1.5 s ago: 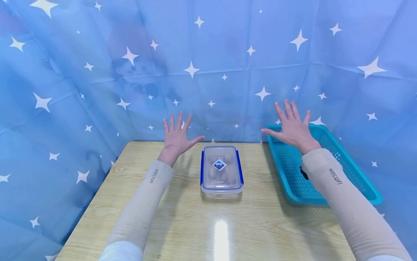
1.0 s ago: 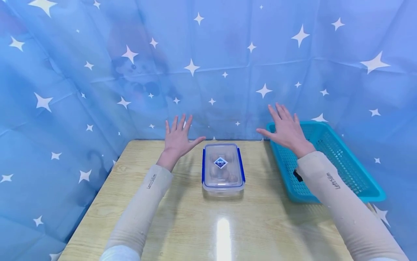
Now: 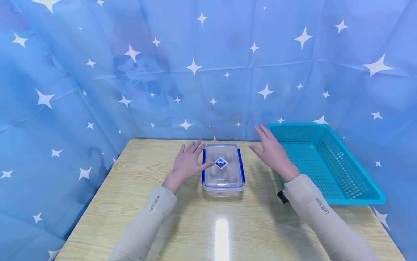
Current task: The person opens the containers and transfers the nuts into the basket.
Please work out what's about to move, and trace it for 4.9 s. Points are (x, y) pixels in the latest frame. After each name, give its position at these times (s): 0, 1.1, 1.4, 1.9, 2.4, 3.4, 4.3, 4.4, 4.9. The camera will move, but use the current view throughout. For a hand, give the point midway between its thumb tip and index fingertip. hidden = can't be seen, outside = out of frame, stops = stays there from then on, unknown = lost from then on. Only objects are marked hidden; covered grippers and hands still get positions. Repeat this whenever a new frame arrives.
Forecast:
left hand: (214, 153) (215, 175) unknown
right hand: (258, 136) (246, 157) (244, 161) (245, 163) stops

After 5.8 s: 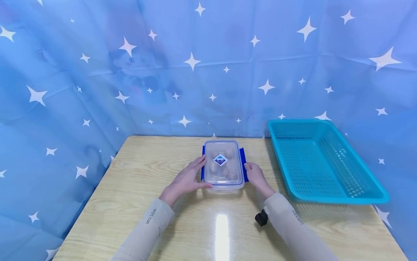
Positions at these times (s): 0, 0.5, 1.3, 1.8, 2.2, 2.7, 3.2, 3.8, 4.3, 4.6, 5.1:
right hand: (251, 165) (252, 158) (241, 167) (239, 171) unknown

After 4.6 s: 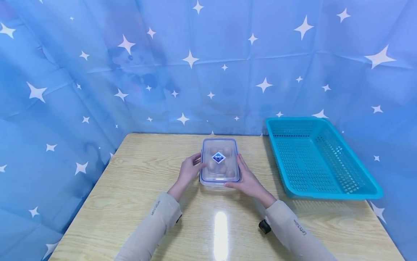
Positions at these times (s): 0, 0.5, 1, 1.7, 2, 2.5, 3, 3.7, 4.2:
clear plastic lid with blue trim: (220, 160) (220, 160) (220, 159) (221, 154) (219, 148) (218, 140) (219, 135) (219, 131) (219, 134)
left hand: (209, 158) (209, 161) (210, 161) (210, 155) (208, 150) (206, 141) (205, 137) stops

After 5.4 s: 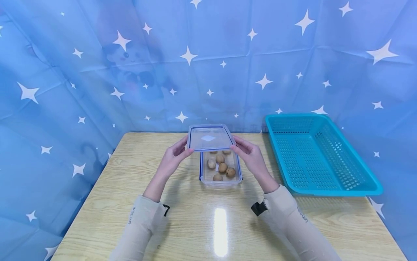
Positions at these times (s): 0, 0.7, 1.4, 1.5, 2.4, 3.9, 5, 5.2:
clear plastic lid with blue trim: (210, 138) (202, 138) (190, 143) (189, 144) (171, 157) (166, 169) stops
left hand: (195, 142) (187, 148) (175, 154) (173, 155) (154, 167) (156, 169) (196, 163) (204, 166)
right hand: (238, 141) (228, 146) (214, 153) (212, 154) (192, 165) (181, 173) (213, 158) (215, 160)

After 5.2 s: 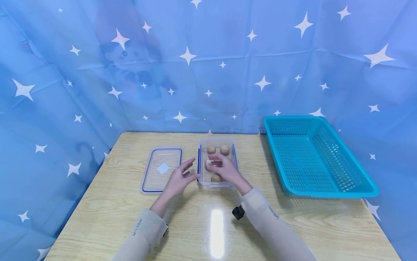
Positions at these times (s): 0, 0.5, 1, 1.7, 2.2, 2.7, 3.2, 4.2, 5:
round light brown nut: (216, 178) (216, 178) (212, 178) (208, 178) (207, 178) (208, 172) (213, 159) (260, 122) (292, 123)
right hand: (213, 161) (215, 170) (213, 177) (211, 179) (212, 178) (212, 171) (218, 158) (266, 121) (299, 122)

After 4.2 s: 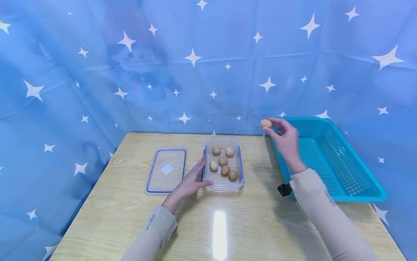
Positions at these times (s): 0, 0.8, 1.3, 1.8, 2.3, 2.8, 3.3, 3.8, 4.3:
round light brown nut: (266, 124) (298, 125) (290, 137) (286, 151) (285, 154) stops
right hand: (272, 123) (305, 123) (295, 137) (290, 149) (291, 151) (290, 148) (289, 140) (287, 130) (280, 122)

